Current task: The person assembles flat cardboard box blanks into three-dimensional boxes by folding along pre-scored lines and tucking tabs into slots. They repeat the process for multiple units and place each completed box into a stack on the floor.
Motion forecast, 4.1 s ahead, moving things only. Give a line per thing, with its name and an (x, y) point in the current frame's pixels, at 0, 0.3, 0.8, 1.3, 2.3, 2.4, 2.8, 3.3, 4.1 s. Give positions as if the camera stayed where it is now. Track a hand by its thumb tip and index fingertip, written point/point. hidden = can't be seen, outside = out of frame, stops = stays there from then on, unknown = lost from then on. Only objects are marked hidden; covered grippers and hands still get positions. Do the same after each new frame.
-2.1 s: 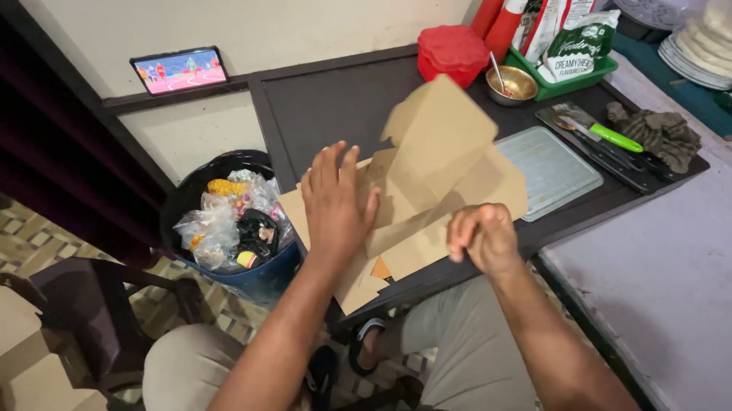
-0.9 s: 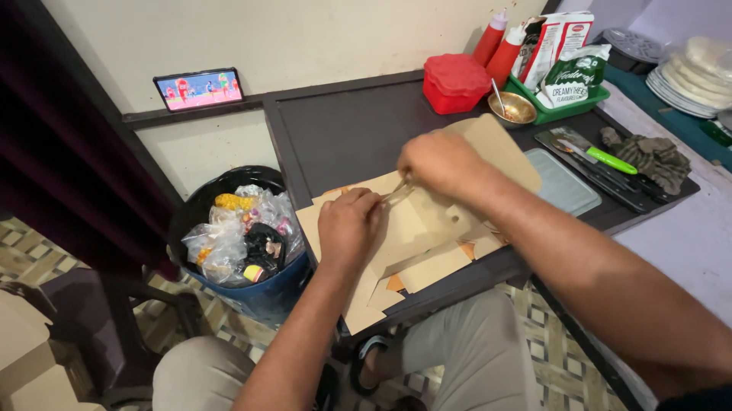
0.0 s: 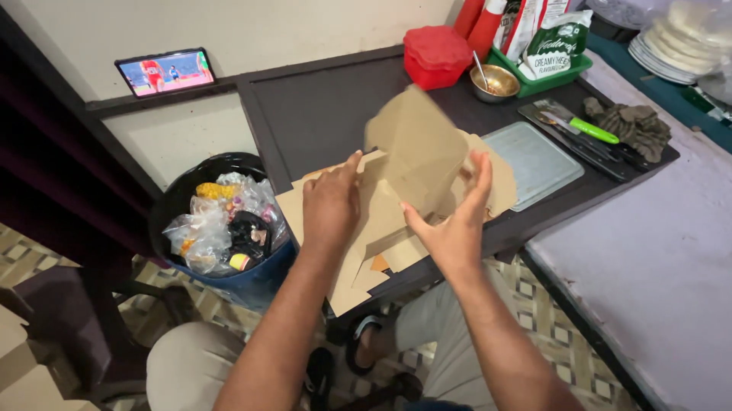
brown cardboard box blank: (395, 192) (410, 188) (419, 190) (433, 198) outside outside outside outside outside
left hand: (354, 182)/(358, 156) (355, 181)/(361, 161) (359, 177)/(360, 170) (351, 175)/(347, 160) outside outside outside outside/(62, 381) outside/(57, 365)
right hand: (406, 205)/(483, 155) (460, 189)/(465, 172) (461, 190)/(448, 185) (436, 177)/(418, 185) (78, 328)/(79, 322) (22, 315)/(31, 310) outside/(12, 338) (0, 349)/(21, 333) (34, 337)/(66, 298)

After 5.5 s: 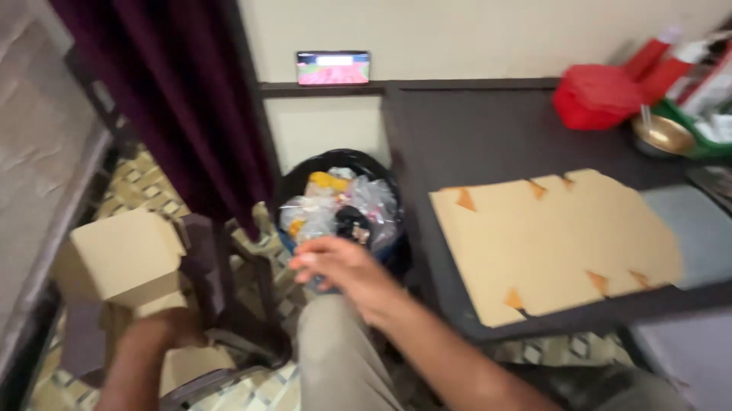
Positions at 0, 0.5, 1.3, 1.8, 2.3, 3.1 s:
brown cardboard box blank: (137, 292) (176, 307) (315, 361) stops
left hand: (205, 345)/(195, 327) (488, 260)/(485, 248) (521, 247)/(515, 241) (521, 251)/(514, 245) (520, 251)/(514, 243) (508, 250)/(510, 244)

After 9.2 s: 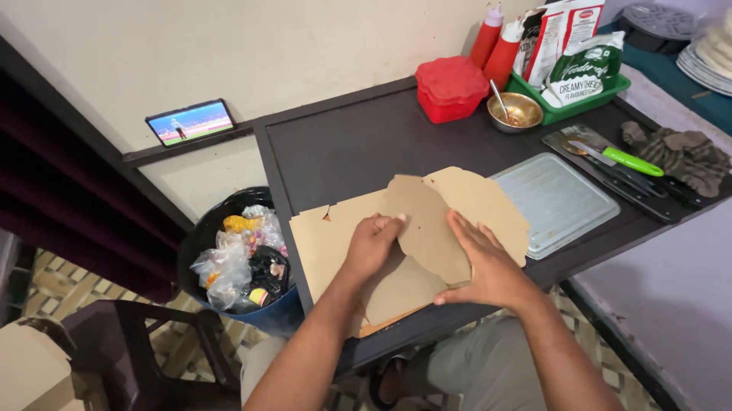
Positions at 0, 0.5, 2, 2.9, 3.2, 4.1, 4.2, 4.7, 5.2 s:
brown cardboard box blank: (398, 251) (420, 228) (404, 227) (401, 221) (324, 244) (388, 233) (388, 234) (394, 235) (419, 231)
left hand: (400, 219)/(390, 243) (415, 257)/(403, 227) (392, 249)/(380, 212) (374, 254)/(363, 229) (351, 291)/(352, 262) (411, 247)/(412, 216) (417, 283)/(423, 238) (390, 275)/(399, 266) (388, 265)/(388, 261)
right hand: (438, 299)/(454, 213) (491, 224)/(459, 229) (485, 230)/(467, 219) (420, 251)/(400, 236) (357, 281)/(363, 245) (427, 262)/(421, 263) (437, 261)/(424, 254) (439, 260)/(454, 217) (518, 235)/(578, 215)

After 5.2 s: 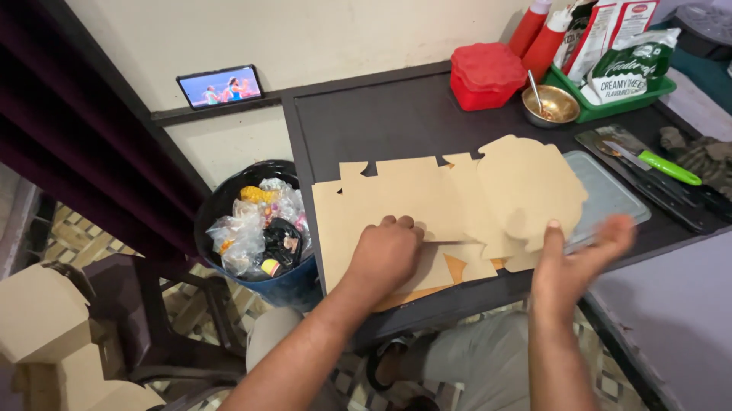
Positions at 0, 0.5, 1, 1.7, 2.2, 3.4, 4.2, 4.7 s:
brown cardboard box blank: (452, 211) (446, 218) (443, 221) (443, 223) (435, 225) (431, 223) (412, 231) (414, 228)
left hand: (413, 245)/(412, 242) (418, 238)/(412, 221) (405, 230)/(405, 224) (434, 242)/(422, 225) (408, 250)/(412, 234) (413, 236)/(399, 233) (447, 278)/(440, 249) (438, 265)/(431, 239)
right hand: (549, 227)/(616, 211) (457, 236)/(467, 209) (427, 241)/(464, 195) (471, 271)/(481, 226) (467, 264)/(462, 248) (493, 249)/(495, 228) (496, 267)/(488, 246) (457, 250)/(494, 203)

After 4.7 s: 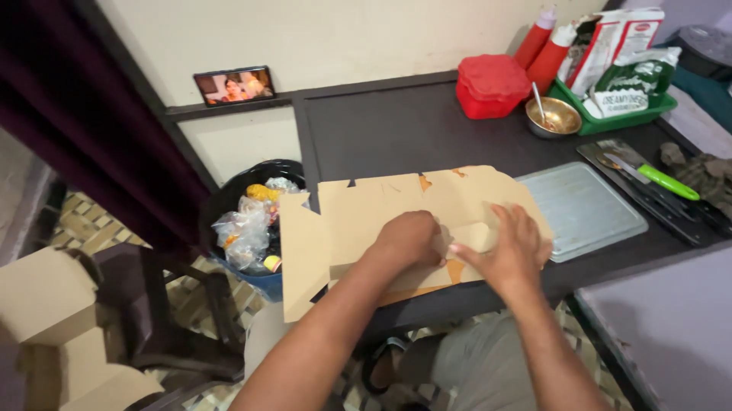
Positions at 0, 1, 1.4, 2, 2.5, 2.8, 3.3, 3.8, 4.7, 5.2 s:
brown cardboard box blank: (417, 228) (417, 221) (417, 221) (417, 221) (417, 221) (417, 221) (444, 206) (437, 224) (428, 232) (424, 234)
dark purple curtain: (89, 126) (89, 126) outside (6, 57) (118, 118) stops
left hand: (439, 264)/(433, 238) (259, 247)/(255, 243) (293, 214)/(291, 217) (258, 221)/(260, 222) (287, 216)/(285, 213) (417, 159)/(412, 144) (459, 174)/(435, 145) (484, 192)/(462, 163) (474, 207)/(470, 181) (469, 217)/(465, 217)
right hand: (459, 250)/(498, 205) (149, 136)/(148, 109) outside (26, 122)/(20, 90) (435, 190)/(429, 178) (480, 225)/(483, 191) (537, 236)/(531, 227) (540, 265)/(532, 250) (510, 224)/(515, 189) (511, 214)/(501, 208)

